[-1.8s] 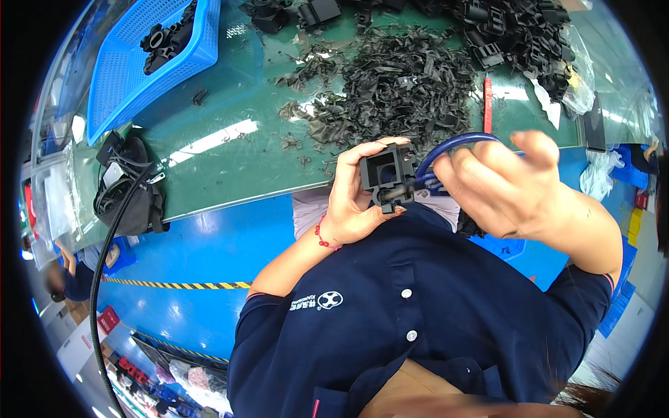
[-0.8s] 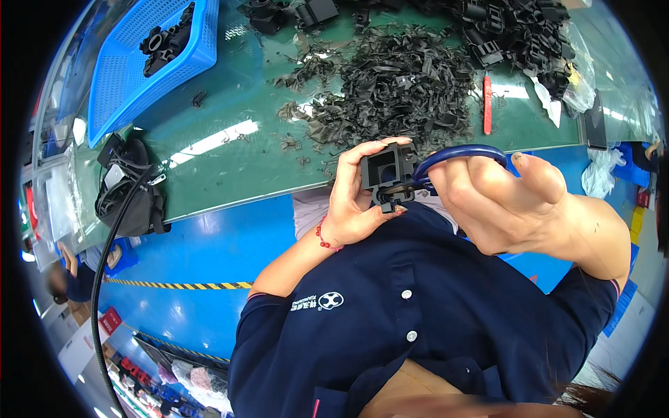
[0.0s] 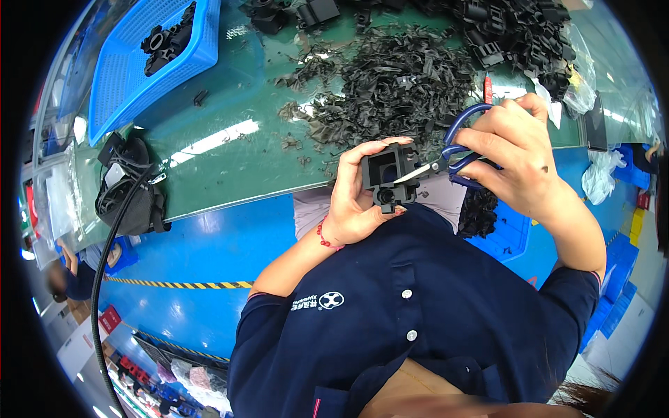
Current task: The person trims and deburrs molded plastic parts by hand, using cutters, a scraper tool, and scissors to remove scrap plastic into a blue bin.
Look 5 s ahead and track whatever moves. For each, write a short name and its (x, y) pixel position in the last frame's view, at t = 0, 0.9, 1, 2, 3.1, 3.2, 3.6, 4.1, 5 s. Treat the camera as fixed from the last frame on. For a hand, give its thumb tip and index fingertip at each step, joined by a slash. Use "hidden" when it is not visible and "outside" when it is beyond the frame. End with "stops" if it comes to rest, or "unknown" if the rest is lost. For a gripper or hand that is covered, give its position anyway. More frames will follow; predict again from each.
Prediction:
blue-handled scissors: (453, 157) (437, 179) (438, 177) (448, 166) (442, 174) (451, 170) (448, 175) (442, 179) (443, 177)
left hand: (406, 210)/(384, 140) (409, 215)/(392, 145) (410, 215)/(394, 144) (407, 207)/(381, 135) (413, 215)/(392, 145) (412, 216)/(391, 146) (412, 215)/(390, 147) (412, 222)/(395, 151) (413, 219)/(398, 149)
right hand: (469, 171)/(464, 139) (466, 189)/(466, 177) (467, 187)/(466, 177) (477, 166)/(463, 154) (468, 180)/(468, 171) (478, 180)/(475, 160) (476, 172)/(475, 169) (470, 182)/(462, 174) (471, 185)/(469, 173)

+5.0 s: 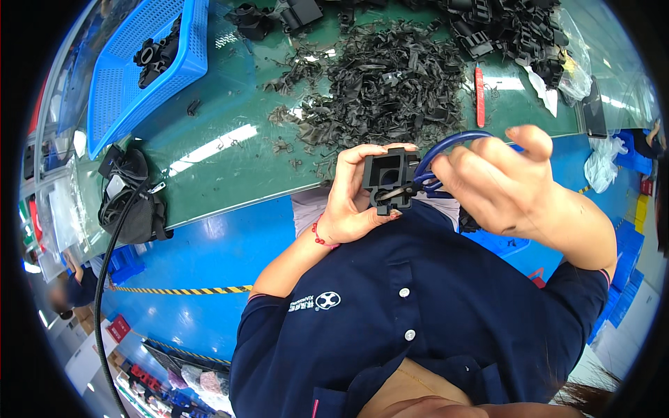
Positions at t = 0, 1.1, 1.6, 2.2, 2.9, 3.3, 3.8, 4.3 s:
black molded plastic housing: (390, 181) (394, 179) (394, 179) (390, 174) (394, 189) (396, 201) (388, 208) (377, 203)
blue-handled scissors: (430, 173) (434, 175) (441, 174) (515, 105) (514, 111) stops
left hand: (404, 217)/(384, 147) (406, 215)/(388, 145) (403, 218)/(387, 144) (361, 191)/(379, 136) (359, 171)/(366, 165) (369, 180)/(396, 172) (374, 175)/(378, 185) (360, 166)/(368, 170)
right hand: (461, 179)/(456, 167) (462, 180)/(463, 170) (476, 181)/(471, 167) (517, 113)/(525, 104) (394, 226)/(392, 161) (392, 229)/(400, 165) (397, 227)/(384, 177) (391, 198)/(396, 190)

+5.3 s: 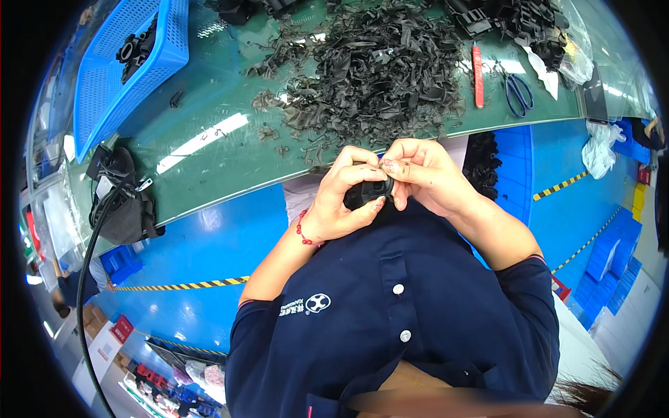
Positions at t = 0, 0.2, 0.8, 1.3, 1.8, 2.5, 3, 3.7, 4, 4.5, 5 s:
black molded plastic housing: (370, 191) (367, 191) (360, 187) (367, 180) (369, 176) (366, 172) (368, 174) (356, 133) (358, 123) (363, 118) (400, 172)
left hand: (381, 203)/(379, 171) (380, 204)/(380, 174) (378, 201)/(380, 173) (384, 197)/(384, 146) (386, 192)/(381, 147) (379, 187)/(367, 143) (377, 185)/(367, 146) (384, 153)/(357, 98) (393, 147)/(354, 95) (397, 151)/(343, 93) (364, 163)/(354, 163)
right hand: (390, 161)/(385, 168) (393, 162)/(382, 167) (397, 185)/(392, 179) (409, 187)/(394, 174) (402, 184)/(395, 180) (418, 159)/(411, 154) (413, 158)/(396, 159) (431, 122)/(427, 127) (454, 80)/(458, 126) (402, 150)/(394, 92) (401, 203)/(399, 135)

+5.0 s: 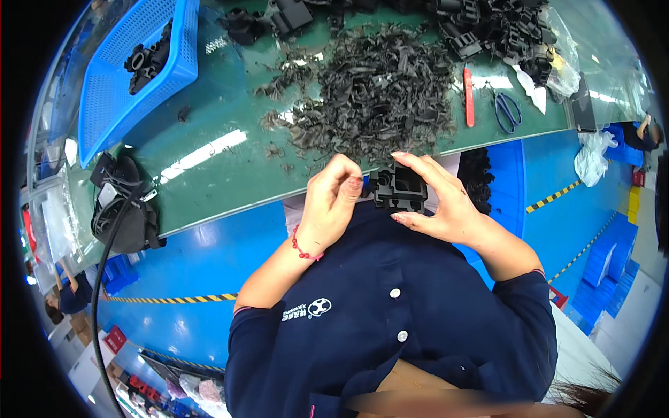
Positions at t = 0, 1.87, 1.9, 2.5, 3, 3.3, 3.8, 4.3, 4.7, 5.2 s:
black molded plastic housing: (398, 188) (390, 175) (389, 174) (384, 152) (127, 72) (108, 120) stops
red scraper knife: (468, 96) (468, 96) (468, 96) (468, 96) (468, 96) (468, 96) (467, 98) (493, 101) (485, 29) (308, 20)
black molded plastic housing: (243, 26) (243, 26) (243, 26) (243, 26) (243, 26) (244, 22) (240, 24) (229, 111) (212, 120) (203, 128)
black molded plastic housing: (290, 16) (290, 16) (290, 16) (290, 16) (290, 16) (290, 16) (276, 25) (281, 76) (251, 86) (267, 76)
black molded plastic housing: hidden hidden hidden hidden hidden hidden hidden (302, 26) (302, 26) (289, 38)
left hand: (366, 181)/(356, 181) (339, 163)/(356, 179) (335, 161)/(356, 178) (380, 185)/(367, 121) (99, 95)/(125, 59) (250, 13)/(223, 2) (255, 27)/outside (238, 99)/(218, 92) (224, 116)/(190, 97) (282, 86)/(258, 61)
right hand: (399, 217)/(398, 155) (397, 205)/(398, 127) (397, 204)/(398, 125) (385, 199)/(400, 104) (414, 163)/(431, 93) (472, 109)/(474, 105) (471, 99)/(478, 100) (493, 91)/(496, 75) (480, 41)/(453, 6) (285, 42)/(295, 11)

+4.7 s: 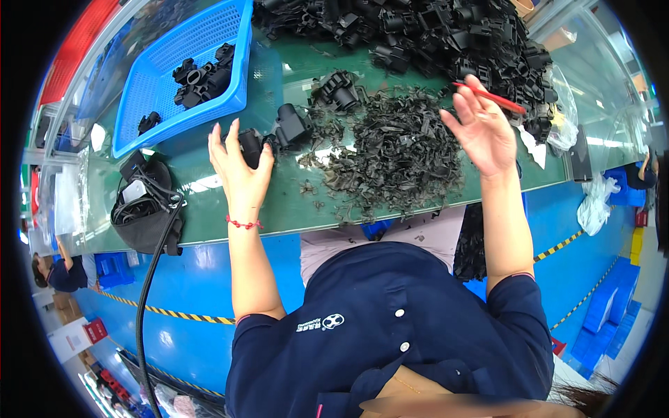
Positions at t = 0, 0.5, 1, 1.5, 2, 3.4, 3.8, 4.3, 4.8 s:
red scraper knife: (493, 98) (345, 73) (543, 35) (470, 178) (459, 184) (490, 185) (485, 188) (474, 181) (473, 179)
black molded plastic housing: (293, 125) (306, 118) (290, 129) (284, 127) stops
black molded plastic housing: (339, 91) (330, 88) (525, 8) (432, 173) (418, 182) (402, 206) (409, 202) (410, 210) (414, 211)
left hand: (265, 147)/(237, 124) (318, 130)/(299, 104) (307, 131)/(276, 100) (395, 200)/(397, 135) (418, 207)/(403, 157) (388, 217)/(404, 166) (367, 193)/(406, 169) (386, 187)/(423, 196) (395, 191)/(418, 202)
right hand: (488, 109)/(470, 78) (325, 90)/(336, 63) (503, 8)/outside (421, 208)/(434, 139) (431, 210)/(435, 138) (447, 184)/(440, 170) (440, 187)/(432, 172) (428, 188)/(422, 178) (426, 189)/(420, 181)

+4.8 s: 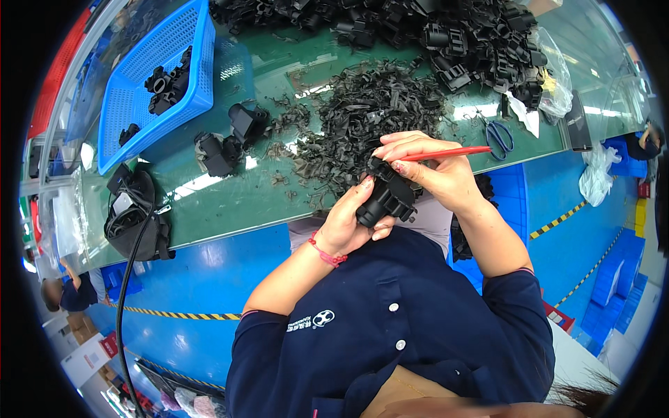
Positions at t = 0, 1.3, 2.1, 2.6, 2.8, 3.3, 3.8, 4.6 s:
red scraper knife: (442, 154) (428, 129) (440, 100) (427, 120) (426, 122) (448, 95) (415, 134) (450, 123)
black molded plastic housing: (387, 193) (384, 178) (363, 158) (339, 153) (339, 154) (348, 152) (350, 133) (377, 160)
left hand: (364, 174)/(392, 183) (362, 158)/(390, 171) (338, 144)/(371, 127) (304, 144)/(337, 118) (306, 144)/(339, 119) (325, 145)/(345, 120) (315, 129)/(356, 132) (380, 192)/(356, 99)
right hand: (395, 168)/(388, 160) (383, 148)/(375, 139) (403, 98)/(399, 91) (380, 140)/(370, 130) (378, 142)/(370, 132) (412, 95)/(400, 94) (370, 149)/(358, 143) (400, 133)/(393, 129)

